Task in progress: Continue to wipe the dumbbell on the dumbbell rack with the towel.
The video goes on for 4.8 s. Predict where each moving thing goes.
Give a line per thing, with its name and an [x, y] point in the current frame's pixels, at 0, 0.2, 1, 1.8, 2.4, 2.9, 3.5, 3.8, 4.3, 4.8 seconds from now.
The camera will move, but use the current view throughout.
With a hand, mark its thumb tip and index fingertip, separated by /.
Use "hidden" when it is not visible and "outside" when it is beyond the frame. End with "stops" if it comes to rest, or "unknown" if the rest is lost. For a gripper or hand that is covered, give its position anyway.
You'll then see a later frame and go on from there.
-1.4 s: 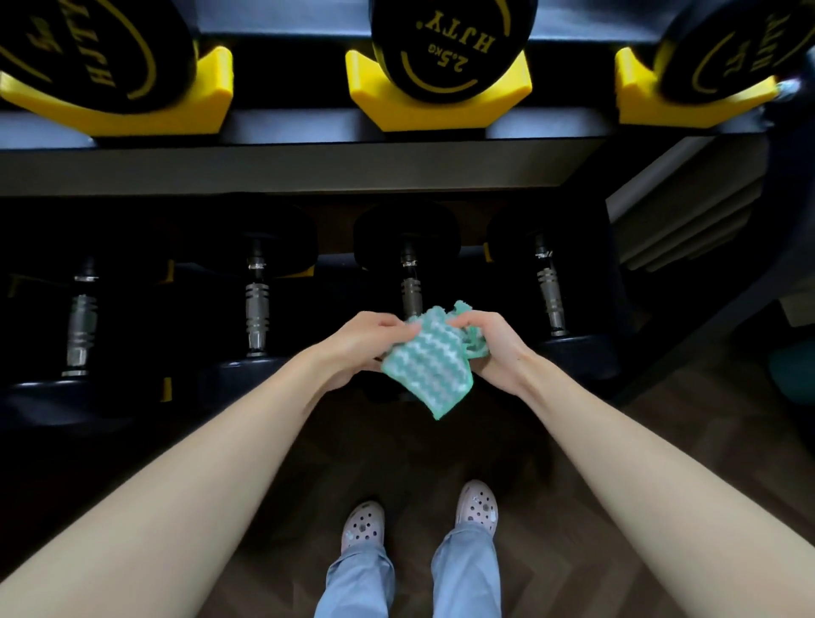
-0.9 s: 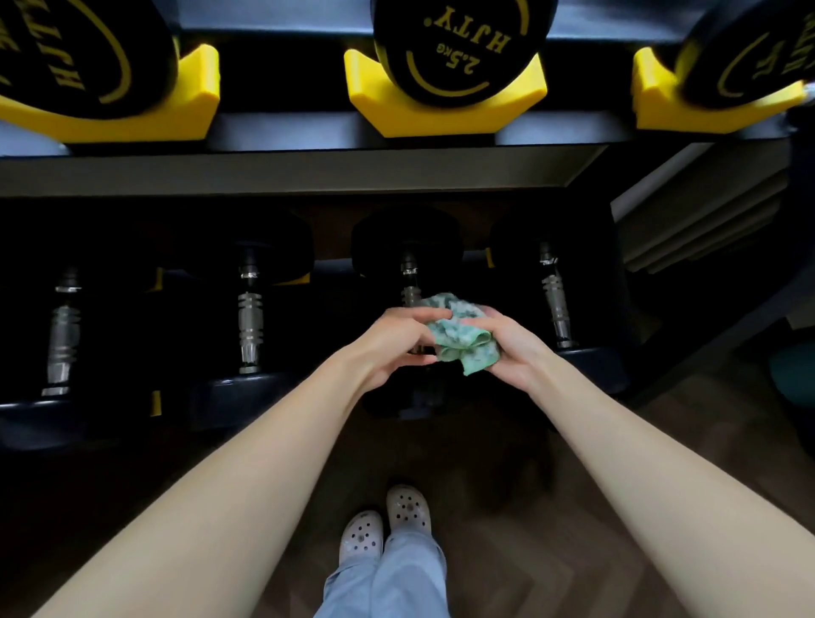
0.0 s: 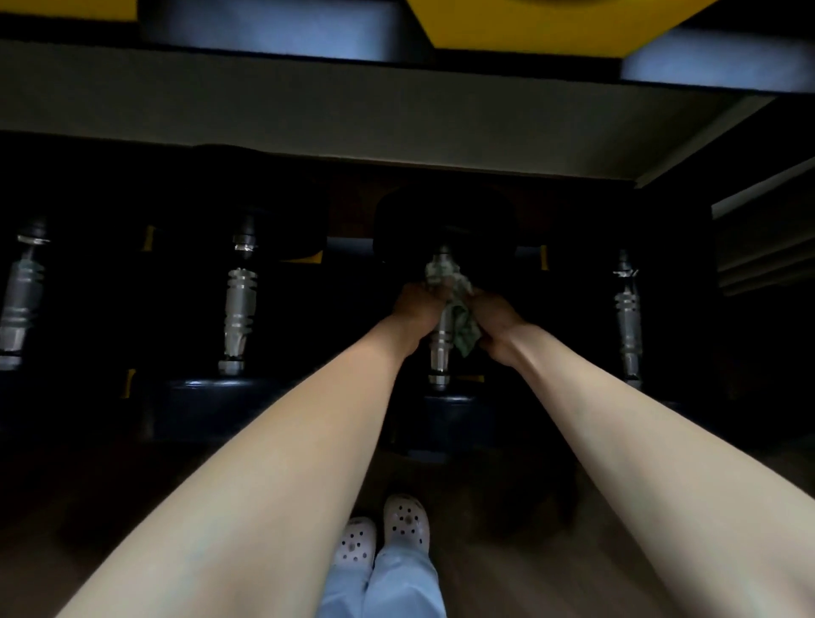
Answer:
green and white striped towel: [453, 299] [453, 328] [459, 391] [242, 255] [258, 305] [239, 360] [142, 371] [175, 357] [241, 373] [31, 356]
left hand: [446, 283]/[440, 287] [450, 311]/[434, 320] [400, 390]/[396, 404] [193, 248]/[195, 252] [246, 290]/[252, 287] [203, 361]/[217, 354] [140, 368]/[121, 389] [166, 361]/[192, 370] [223, 363]/[222, 375] outside
right hand: [456, 292]/[443, 294] [460, 329]/[450, 327] [441, 383]/[449, 379] [273, 241]/[302, 248] [255, 285]/[268, 296] [238, 355]/[273, 333] [145, 346]/[155, 363] [182, 358]/[196, 359] [259, 370]/[247, 384] [19, 325]/[52, 336]

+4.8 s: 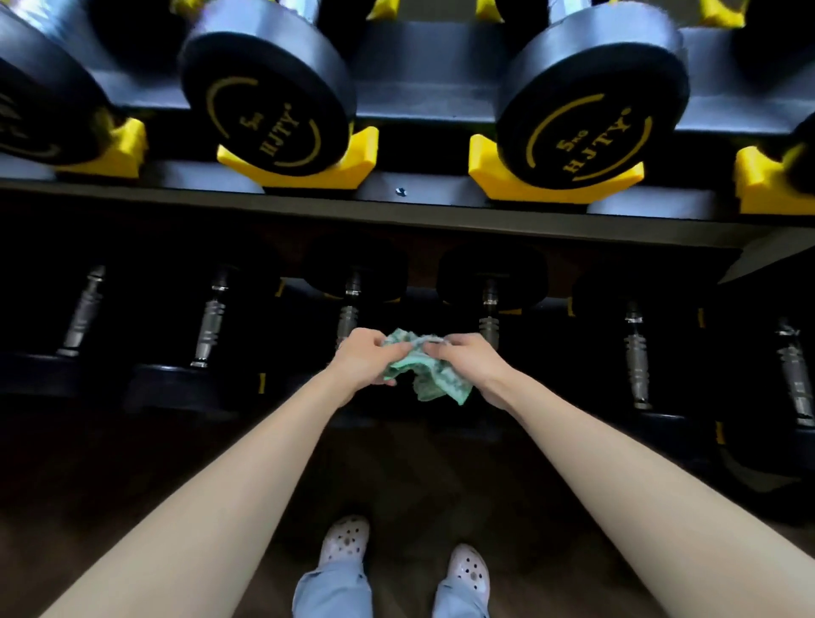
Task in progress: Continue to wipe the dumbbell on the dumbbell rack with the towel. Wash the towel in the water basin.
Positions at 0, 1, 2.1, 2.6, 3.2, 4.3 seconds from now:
green and white striped towel: [425, 366] [354, 337] [520, 381] hidden hidden outside
left hand: [412, 341]/[401, 358] [355, 329]/[345, 335] [526, 303]/[501, 342] unknown
right hand: [421, 347]/[424, 355] [351, 325]/[358, 331] [510, 375]/[520, 338] unknown

